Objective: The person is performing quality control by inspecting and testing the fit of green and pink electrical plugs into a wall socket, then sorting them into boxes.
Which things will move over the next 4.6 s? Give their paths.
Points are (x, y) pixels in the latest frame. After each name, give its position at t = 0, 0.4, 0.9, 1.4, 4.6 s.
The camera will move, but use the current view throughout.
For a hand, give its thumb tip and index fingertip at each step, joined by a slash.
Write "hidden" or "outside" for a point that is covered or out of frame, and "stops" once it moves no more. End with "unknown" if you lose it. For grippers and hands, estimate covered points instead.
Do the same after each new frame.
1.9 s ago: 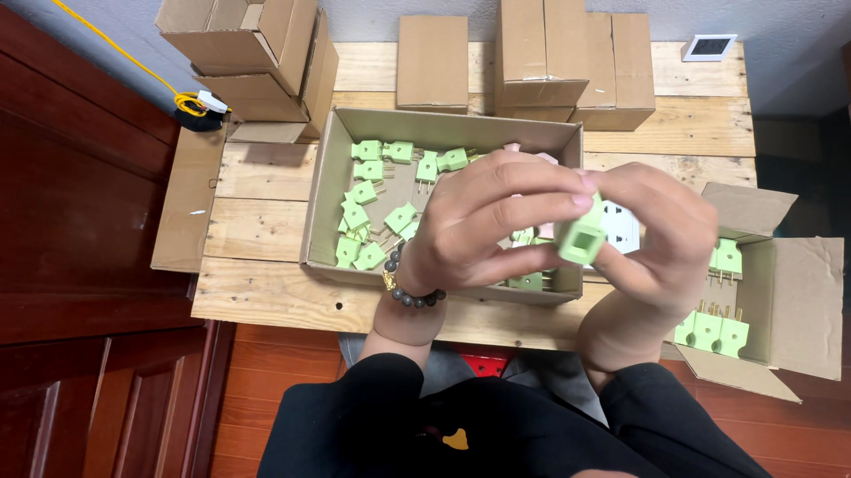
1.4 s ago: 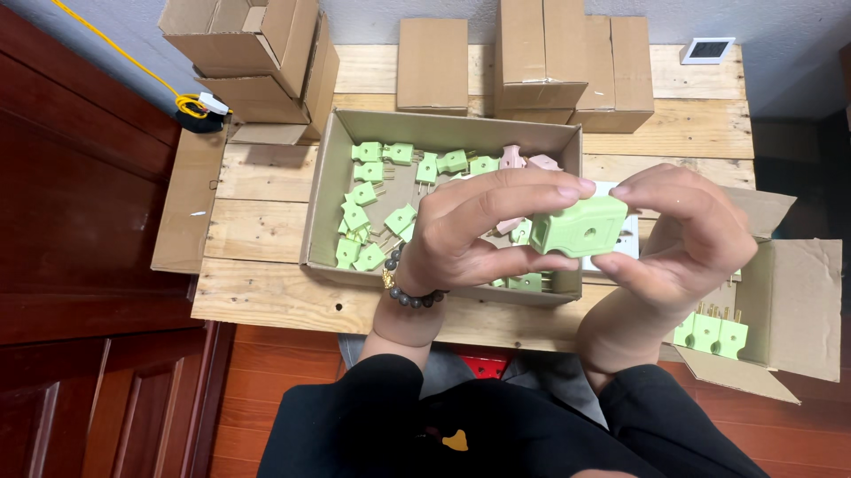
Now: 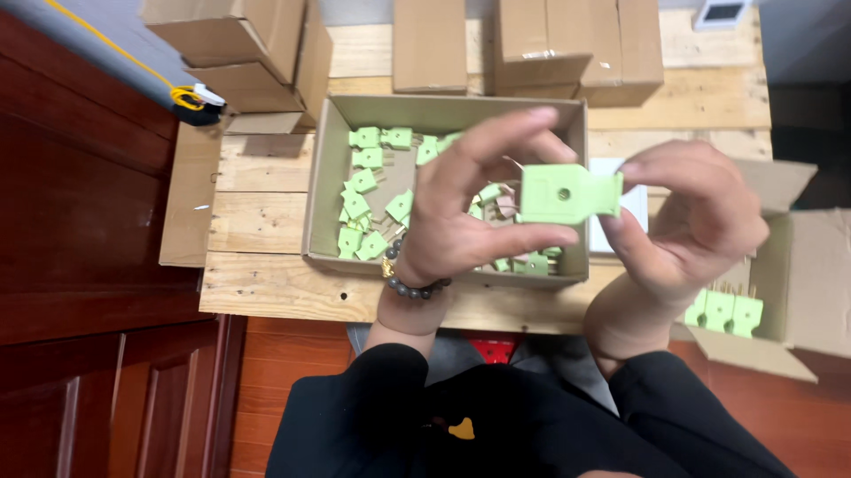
green electrical plug: (566, 194) (563, 204) (662, 158) hidden hidden
left hand: (576, 240)/(544, 116) (563, 233)/(560, 170) (672, 141)/(641, 183) (640, 193)/(628, 174) (689, 178)/(674, 189)
right hand: (610, 201)/(632, 171) (589, 272)/(589, 266) (602, 260)/(616, 231) (598, 260)/(605, 225) (610, 263)/(619, 236)

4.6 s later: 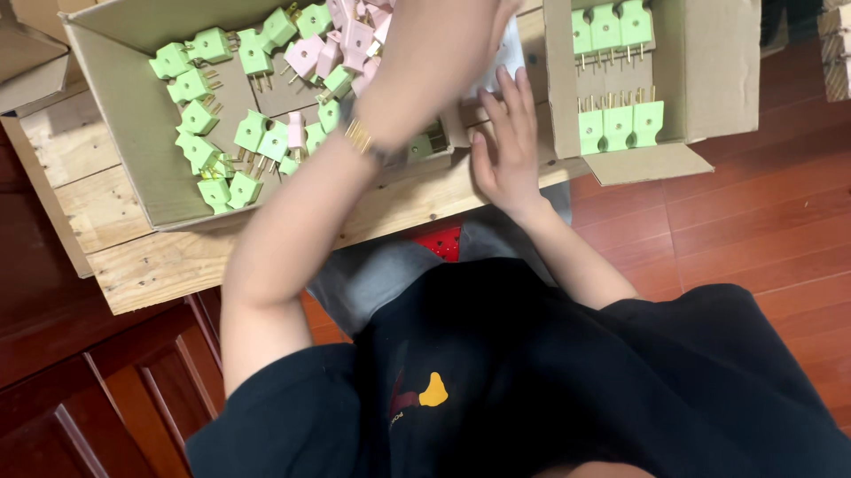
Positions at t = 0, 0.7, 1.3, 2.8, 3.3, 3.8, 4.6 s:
green electrical plug: hidden (653, 131) (604, 30) (504, 75) (504, 75) hidden hidden
green electrical plug: hidden (333, 115) (333, 115) (329, 77) (229, 61) (275, 60) (286, 32)
left hand: outside/(494, 11) (442, 221)/(444, 216) (419, 216)/(421, 217) (303, 109)/(314, 121) (168, 82)/(143, 27) (259, 106)/(166, 27) (182, 45)/outside
right hand: (481, 128)/(479, 93) (638, 138)/(649, 122) (605, 54)/(606, 27) (573, 181)/(587, 145) (438, 157)/(423, 3) (334, 115)/outside (309, 78)/outside

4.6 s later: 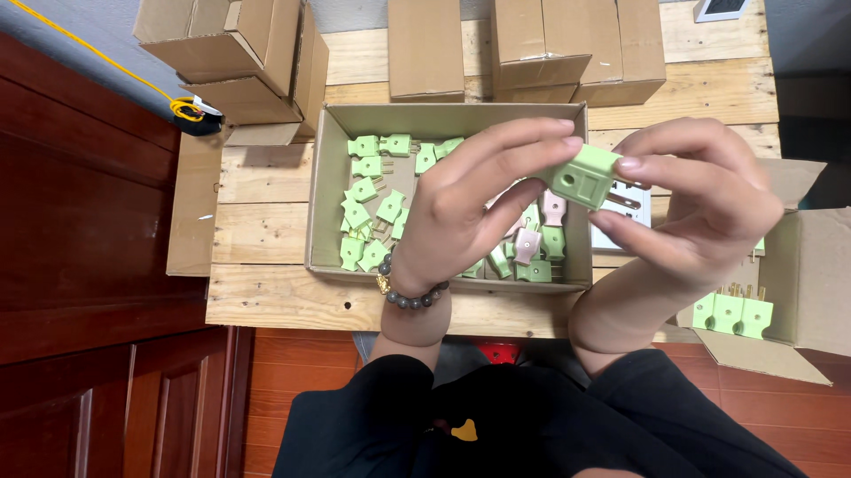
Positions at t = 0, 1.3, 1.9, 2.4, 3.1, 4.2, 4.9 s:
green electrical plug: (580, 175) (604, 181) (604, 193) (574, 191) (584, 194) (605, 192) (566, 214)
left hand: (548, 173)/(573, 147) (574, 209)/(568, 157) (571, 224)/(563, 157) (584, 222)/(576, 147) (591, 213)/(587, 151) (567, 213)/(562, 161) (582, 212)/(565, 169)
right hand: (590, 209)/(632, 165) (622, 223)/(641, 148) (623, 221)/(629, 164) (586, 215)/(610, 149) (603, 231)/(637, 168) (623, 203)/(657, 160) (633, 195)/(674, 166)

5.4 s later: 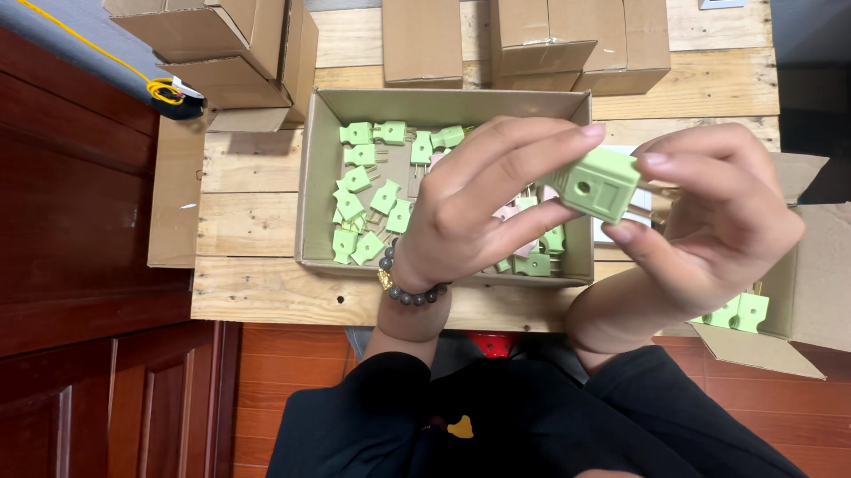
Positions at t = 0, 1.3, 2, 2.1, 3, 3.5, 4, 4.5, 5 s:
green electrical plug: (593, 183) (602, 197) (599, 218) (600, 226) (585, 225) (602, 236) (681, 214) hidden hidden
left hand: (589, 198)/(587, 133) (592, 218)/(593, 161) (599, 238)/(597, 177) (595, 219)/(602, 180) (590, 250)/(594, 184) (605, 273)/(607, 211) (665, 233)/(660, 217) (631, 164)/(641, 181) (632, 177)/(636, 193)
right hand: (611, 222)/(657, 161) (615, 226)/(675, 173) (585, 257)/(628, 200) (565, 256)/(588, 219) (591, 236)/(609, 170) (600, 247)/(633, 200) (631, 300)/(633, 230) (599, 268)/(601, 228) (603, 263)/(602, 233)

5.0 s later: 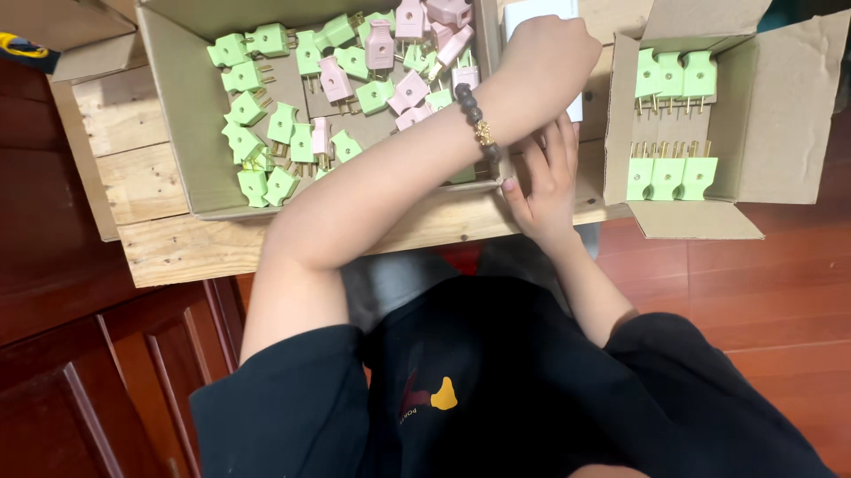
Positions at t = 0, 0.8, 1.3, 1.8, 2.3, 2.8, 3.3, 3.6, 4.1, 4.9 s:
green electrical plug: hidden hidden hidden hidden hidden (589, 128) (717, 203) (712, 99) (686, 108) (686, 108)
green electrical plug: (375, 96) (375, 96) (375, 96) (375, 96) (375, 96) (375, 96) (375, 96) (375, 96) (375, 96) (381, 113)
right hand: (508, 177)/(515, 139) (501, 189)/(516, 120) (502, 187)/(518, 114) (498, 185)/(516, 112) (497, 192)/(515, 122) (543, 225)/(552, 183) (716, 200)/(738, 169) (723, 83)/(726, 93) (707, 112)/(721, 88) (501, 284)/(498, 280)

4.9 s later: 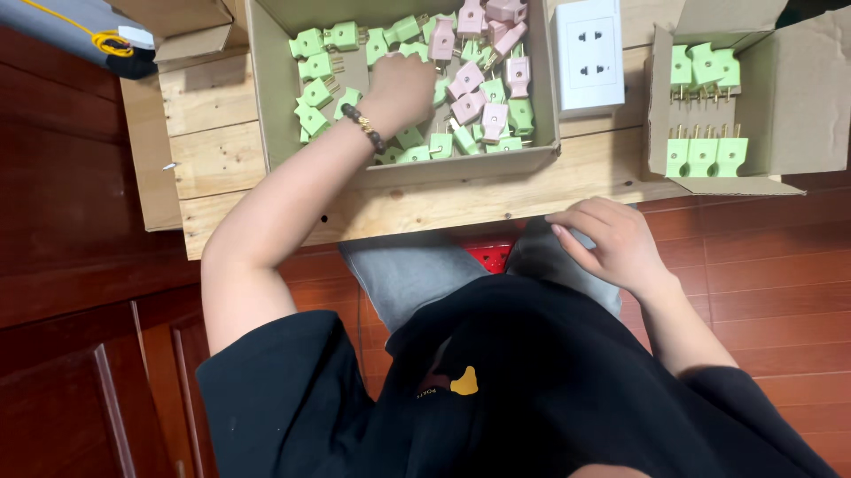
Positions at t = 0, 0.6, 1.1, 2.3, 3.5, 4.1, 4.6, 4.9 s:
green electrical plug: (437, 90) (514, 65) (534, 22) (528, 5) outside (525, 6) (537, 9) (549, 28)
left hand: (427, 105)/(417, 97) (511, 106)/(483, 17) (508, 40)/outside (508, 14)/outside (504, 11)/outside (496, 1)/outside (510, 40)/outside (513, 59)/outside
right hand: (557, 225)/(553, 224) (564, 100)/outside (569, 36)/outside (539, 56)/outside outside (566, 23)/outside (581, 48)/outside (589, 67)/(611, 17)

